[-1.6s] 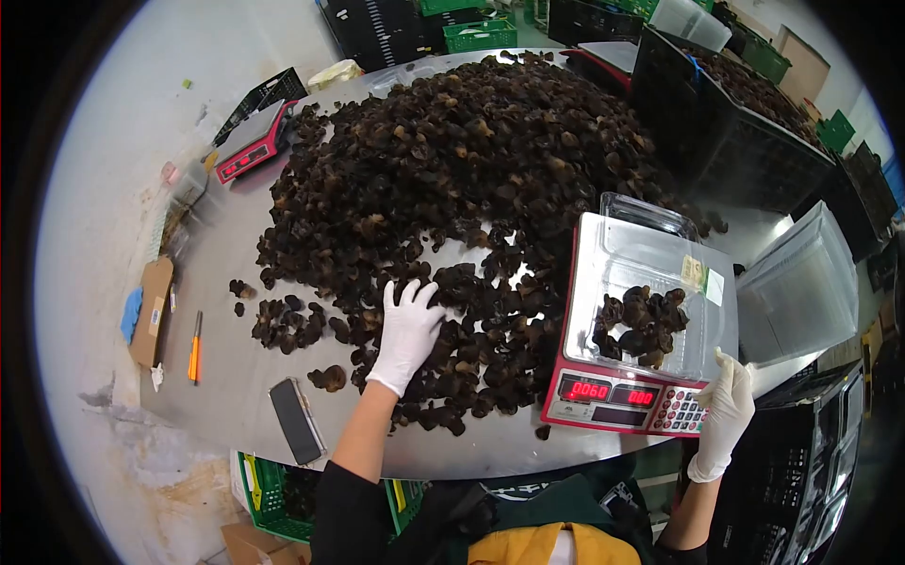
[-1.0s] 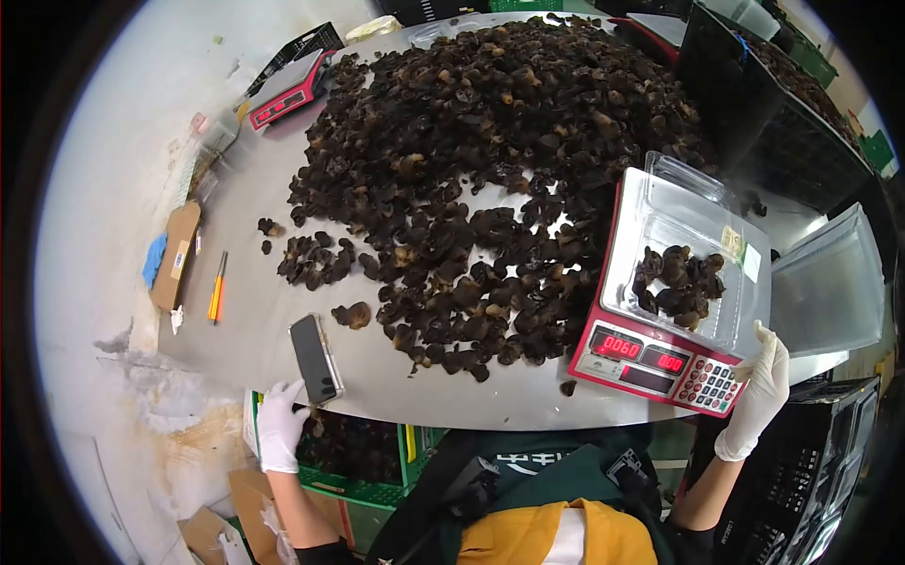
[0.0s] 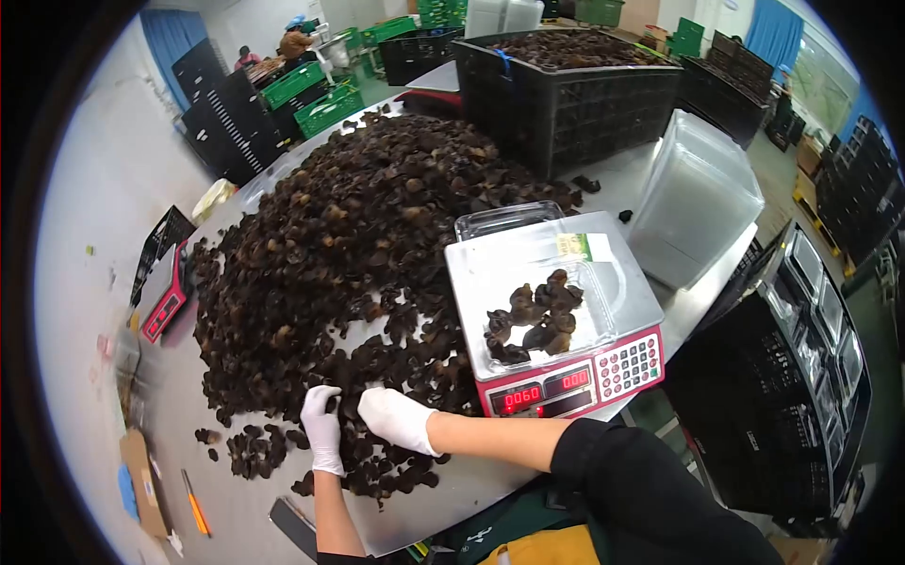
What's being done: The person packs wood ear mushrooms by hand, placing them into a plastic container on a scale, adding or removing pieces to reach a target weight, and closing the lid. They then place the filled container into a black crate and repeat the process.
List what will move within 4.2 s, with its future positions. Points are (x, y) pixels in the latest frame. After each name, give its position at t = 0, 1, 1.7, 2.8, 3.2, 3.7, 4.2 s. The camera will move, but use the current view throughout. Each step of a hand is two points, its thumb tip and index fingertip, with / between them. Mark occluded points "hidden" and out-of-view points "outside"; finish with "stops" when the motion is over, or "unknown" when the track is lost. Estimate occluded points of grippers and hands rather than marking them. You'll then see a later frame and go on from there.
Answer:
left hand: (336, 399)/(334, 389) (544, 332)/(569, 312) (551, 305)/(553, 295) (424, 453)/(453, 458) (425, 492)/(438, 503) (342, 494)/(328, 469) (354, 380)/(357, 361)
right hand: (376, 417)/(375, 413) (579, 306)/(581, 300) (593, 267)/(594, 270) (582, 311)/(580, 308) (501, 435)/(516, 427) (537, 313)/(538, 306) (499, 293)/(502, 292)

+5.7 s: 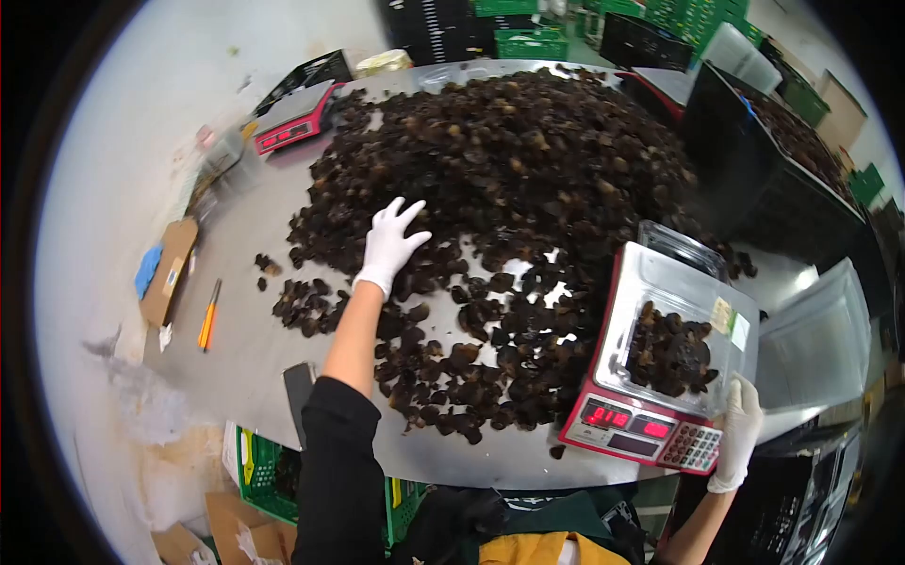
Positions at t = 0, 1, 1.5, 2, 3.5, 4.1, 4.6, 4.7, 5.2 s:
left hand: (419, 232)/(420, 213) (708, 387)/(725, 352) (516, 334)/(522, 324) (676, 380)/(702, 341) (727, 383)/(744, 351) (709, 375)/(728, 361) (710, 377)/(725, 357) (712, 384)/(731, 357) (667, 258)/(661, 223)
right hand: (735, 383)/(733, 374) (725, 390)/(727, 381) (723, 396)/(724, 388) (730, 407)/(730, 397) (735, 365)/(727, 361) (721, 366)/(719, 366) (747, 372)/(742, 370) (776, 379)/(771, 384) (773, 400)/(761, 410)

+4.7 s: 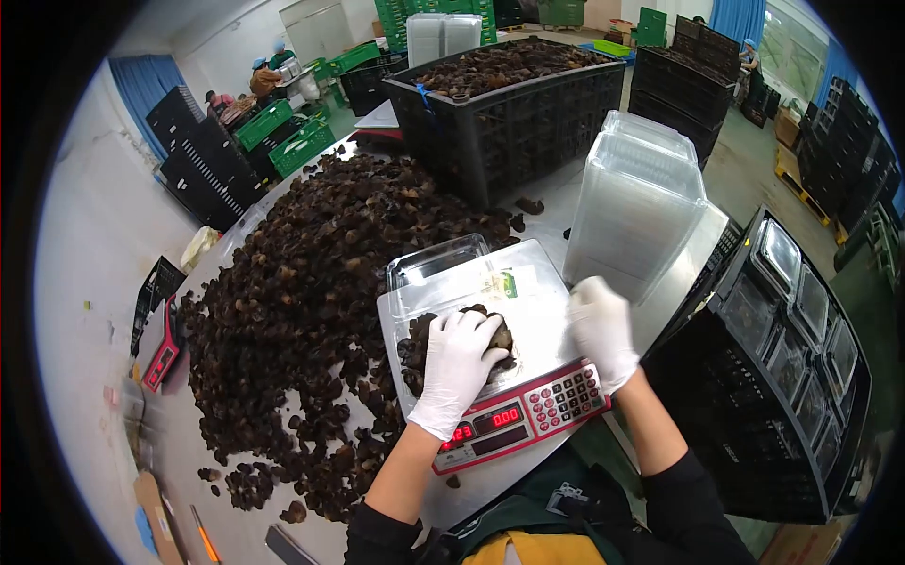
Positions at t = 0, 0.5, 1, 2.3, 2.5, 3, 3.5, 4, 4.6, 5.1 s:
clear plastic clamshell container: (452, 314) (451, 318) (454, 349) (855, 394) hidden hidden hidden hidden hidden hidden
clear plastic clamshell container: hidden hidden hidden hidden hidden hidden hidden (686, 122) (438, 337) (426, 350)
handful of wood ear mushrooms: hidden hidden hidden hidden hidden hidden hidden (341, 411) (416, 345) (439, 379)
left hand: (501, 355)/(497, 322) (388, 296)/(376, 270) (408, 403)/(398, 382) (419, 417)/(423, 398) (416, 427)/(426, 416) (371, 343)/(365, 327) (324, 405)/(322, 393) (341, 423)/(331, 404) (397, 377)/(394, 364) (365, 453)/(352, 431)
right hand: (573, 295)/(575, 301) (598, 308)/(597, 324) (519, 365)/(518, 384) (845, 353)/(823, 374) (795, 270)/(785, 283) (652, 174)/(672, 186) (665, 181)/(673, 190) (679, 160)/(675, 176) (466, 420)/(462, 410) (474, 415)/(460, 395)

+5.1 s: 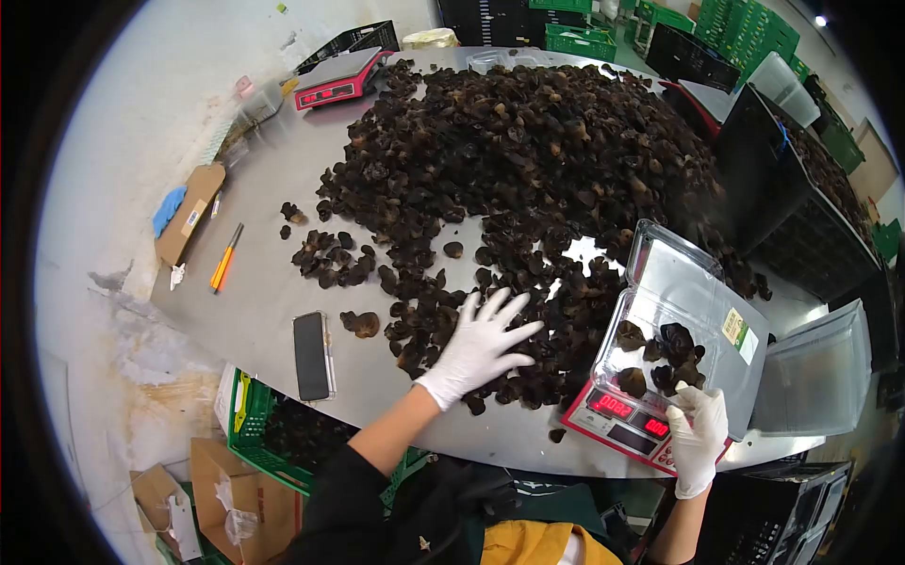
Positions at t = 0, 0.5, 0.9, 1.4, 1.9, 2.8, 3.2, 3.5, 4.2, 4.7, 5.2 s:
left hand: (528, 350)/(538, 321) (444, 274)/(448, 262) (487, 337)/(493, 299) (623, 323)/(625, 310) (513, 271)/(509, 238) (527, 285)/(540, 272) (667, 379)/(708, 356) (668, 407)/(695, 376) (544, 312)/(549, 301) (700, 350)/(710, 336) (662, 263)/(659, 228)
right hand: (665, 413)/(683, 393) (705, 405)/(704, 402) (713, 407)/(711, 407) (704, 386)/(711, 377) (715, 385)/(709, 382) (727, 382)/(735, 369) (713, 373)/(725, 360) (710, 376)/(724, 364) (733, 406)/(735, 398) (732, 415)/(733, 409) (735, 417)/(728, 415)

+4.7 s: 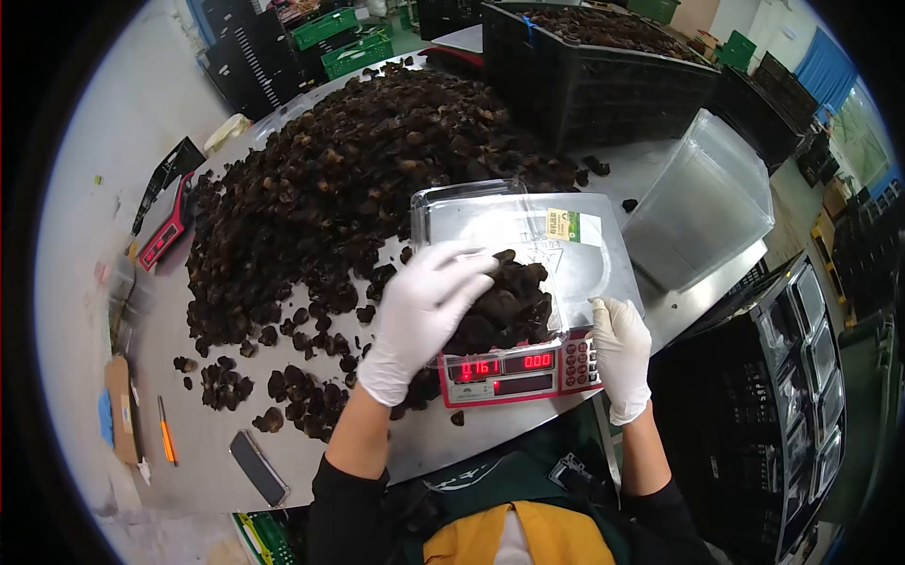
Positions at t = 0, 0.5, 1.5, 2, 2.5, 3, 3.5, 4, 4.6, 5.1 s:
clear plastic clamshell container: (481, 271) (480, 272) (628, 304) (774, 333) hidden hidden hidden hidden hidden hidden
left hand: (479, 283)/(482, 263) (422, 227)/(412, 197) (492, 382)/(497, 351) (541, 407)/(548, 392) (486, 404)/(499, 386) (301, 390)/(280, 377) (219, 367)/(205, 367) (305, 359)/(294, 359) (229, 445)/(226, 437) (251, 343)/(248, 336)
right hand: (594, 308)/(594, 302) (599, 308)/(593, 309) (690, 361)/(676, 376) (809, 349)/(795, 365) (776, 219)/(779, 207) (709, 161)/(716, 169) stops

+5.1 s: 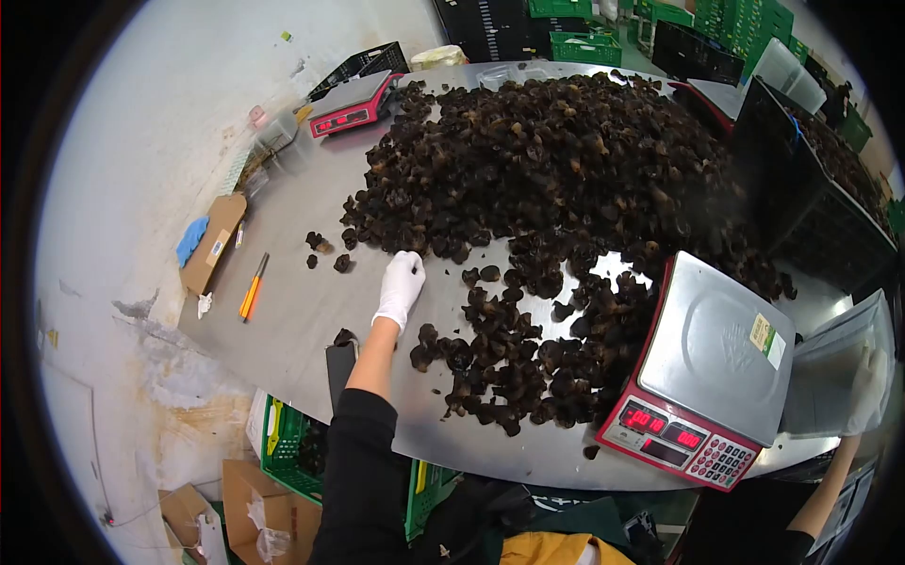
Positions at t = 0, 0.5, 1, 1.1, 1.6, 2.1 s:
left hand: (418, 267)/(418, 259) (428, 265)/(433, 249) (352, 383)/(341, 346) (424, 381)/(415, 335) (513, 369)/(519, 345) (520, 281)/(523, 271)
right hand: (869, 348)/(872, 358) (869, 347)/(872, 357) (873, 351)/(874, 358) (875, 354)/(875, 362) (878, 352)/(873, 364) (808, 411)/(813, 407)

